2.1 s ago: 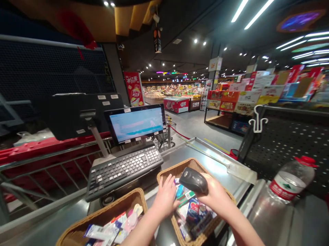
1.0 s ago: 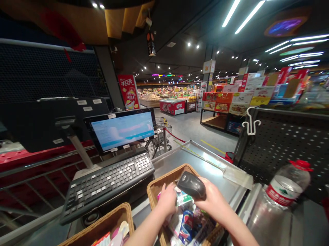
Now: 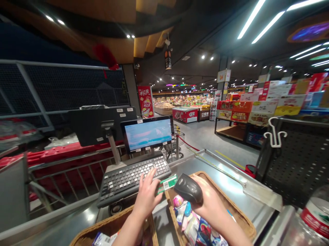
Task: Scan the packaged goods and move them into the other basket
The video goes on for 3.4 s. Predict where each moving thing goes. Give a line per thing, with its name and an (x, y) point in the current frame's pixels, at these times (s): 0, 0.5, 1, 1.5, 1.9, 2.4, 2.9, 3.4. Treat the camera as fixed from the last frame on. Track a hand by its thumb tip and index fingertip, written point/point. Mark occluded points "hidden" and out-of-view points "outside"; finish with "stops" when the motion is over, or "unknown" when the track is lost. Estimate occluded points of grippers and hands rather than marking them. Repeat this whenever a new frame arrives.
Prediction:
black handheld barcode scanner: (189, 189) (177, 198) (170, 205) (171, 206) (172, 206) (168, 211) (155, 224) (150, 233)
green gum pack: (168, 184) (153, 184) (148, 184) (149, 184) (148, 185) (138, 202) (116, 235) outside
left hand: (158, 192)/(160, 187) (143, 193)/(145, 189) (136, 192)/(140, 186) (138, 192)/(142, 184) (136, 193)/(140, 186) (126, 212)/(130, 205) outside/(111, 236) outside/(109, 238)
right hand: (194, 201)/(184, 187) (186, 212)/(172, 191) (182, 221)/(165, 201) (182, 224)/(167, 205) (182, 222)/(167, 202) (179, 229)/(164, 207) (166, 243)/(152, 225) outside/(145, 236)

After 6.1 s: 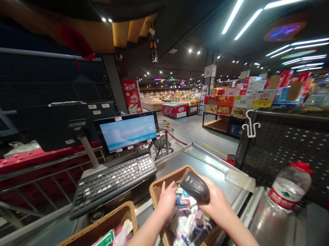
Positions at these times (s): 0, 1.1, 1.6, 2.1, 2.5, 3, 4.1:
black handheld barcode scanner: (195, 187) (170, 192) (149, 197) (137, 208) (135, 213) (127, 226) outside
red and blue candy pack: (184, 202) (141, 187) (120, 188) (110, 190) (106, 194) (96, 219) outside
left hand: (176, 208)/(182, 198) (131, 193)/(135, 192) (109, 196)/(112, 195) (98, 199)/(103, 196) (93, 205)/(98, 201) (80, 232)/(86, 228) outside
right hand: (200, 199)/(192, 182) (178, 204)/(167, 188) (155, 210)/(145, 195) (147, 224)/(134, 202) (145, 229)/(133, 208) (138, 245)/(125, 228) outside

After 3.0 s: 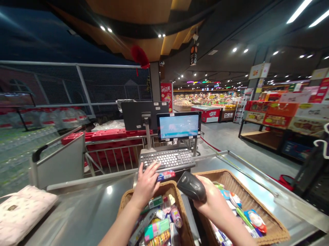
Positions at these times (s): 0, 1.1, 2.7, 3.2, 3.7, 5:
black handheld barcode scanner: (191, 187) (184, 206) (249, 182) (243, 182) (246, 183) (232, 178)
red and blue candy pack: (166, 176) outside hidden hidden hidden hidden
long white and purple candy stick pack: hidden hidden hidden (234, 188) hidden (218, 160)
left hand: (158, 180)/(161, 179) outside (211, 187)/(210, 188) unknown
right hand: (201, 201)/(190, 187) (191, 220)/(182, 213) (255, 192)/(246, 179) (249, 192)/(241, 176) (255, 195)/(244, 177) (239, 188)/(229, 173)

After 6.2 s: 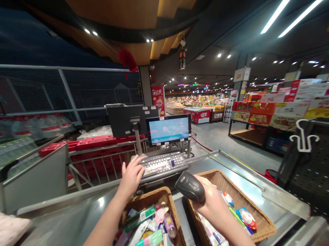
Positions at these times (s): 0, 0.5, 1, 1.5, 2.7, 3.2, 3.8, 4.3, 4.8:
black handheld barcode scanner: (190, 187) (182, 193) (170, 205) (164, 219) (236, 181) (234, 177) (229, 179) (215, 175) (200, 177)
long white and purple candy stick pack: (159, 166) (144, 184) (128, 229) (126, 238) hidden hidden hidden hidden hidden
long white and purple candy stick pack: hidden hidden hidden hidden hidden hidden (197, 179) (185, 167) (172, 166)
left hand: (144, 168)/(144, 174) (133, 184)/(133, 191) (125, 224)/(125, 232) outside (212, 186)/(215, 186) (212, 184)/(216, 185) (191, 173)/(191, 176) (178, 165)/(179, 166) (165, 167)/(166, 169)
right hand: (200, 201)/(188, 184) (191, 207)/(180, 193) (176, 218)/(167, 205) (173, 232)/(162, 213) (243, 192)/(233, 177) (241, 187)/(231, 173) (236, 190)/(226, 176) (221, 185)/(212, 173) (207, 187)/(197, 175)

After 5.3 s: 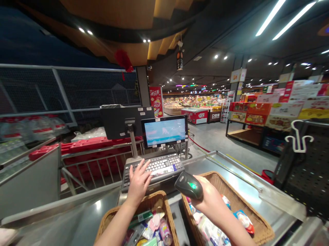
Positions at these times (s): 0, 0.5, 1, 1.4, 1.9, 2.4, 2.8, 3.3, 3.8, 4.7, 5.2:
black handheld barcode scanner: (189, 187) (186, 189) (179, 194) (171, 198) (176, 197) (218, 186) (242, 181) (247, 180) (247, 179) (237, 177) (223, 177)
long white and purple candy stick pack: (163, 171) (161, 173) (154, 185) (150, 205) (154, 213) (151, 213) stops
small light blue candy tin: (200, 205) (200, 205) (200, 205) (200, 205) (200, 205) (200, 205) hidden hidden hidden (209, 176) (194, 167)
left hand: (151, 175)/(153, 176) (147, 179)/(149, 180) (138, 192)/(140, 193) (134, 212)/(135, 216) (144, 213)/(146, 209) (191, 201)/(190, 196) (219, 199)/(217, 187) (218, 195)/(220, 193) (214, 198)/(216, 195) (202, 175)/(206, 175) (186, 167)/(191, 164)
right hand: (198, 199)/(186, 184) (196, 203)/(183, 184) (189, 208)/(178, 197) (180, 212)/(171, 204) (185, 211)/(176, 200) (224, 198)/(215, 185) (246, 192)/(238, 178) (254, 191)/(244, 175) (254, 190)/(244, 174) (242, 187)/(233, 172) (230, 187)/(218, 173)

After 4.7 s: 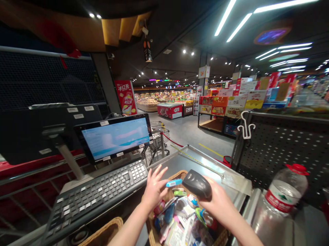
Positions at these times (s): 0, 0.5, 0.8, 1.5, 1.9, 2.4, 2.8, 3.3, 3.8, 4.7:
black handheld barcode scanner: (197, 185) (180, 194) (164, 205) (139, 231) (129, 241) outside outside outside (176, 220) (210, 191)
small light blue candy tin: (174, 183) (153, 180) (138, 185) (106, 198) (96, 205) outside outside outside hidden hidden
left hand: (165, 187)/(170, 184) (142, 186)/(149, 179) (126, 191)/(133, 183) (93, 208)/(101, 198) (81, 217)/(92, 205) outside/(61, 243) outside outside outside/(152, 221) (194, 214)/(185, 189)
right hand: (202, 198)/(194, 179) (188, 208)/(175, 191) (170, 220)/(161, 204) outside/(133, 227) outside/(123, 233) outside outside outside (182, 245)/(172, 216) (217, 206)/(204, 184)

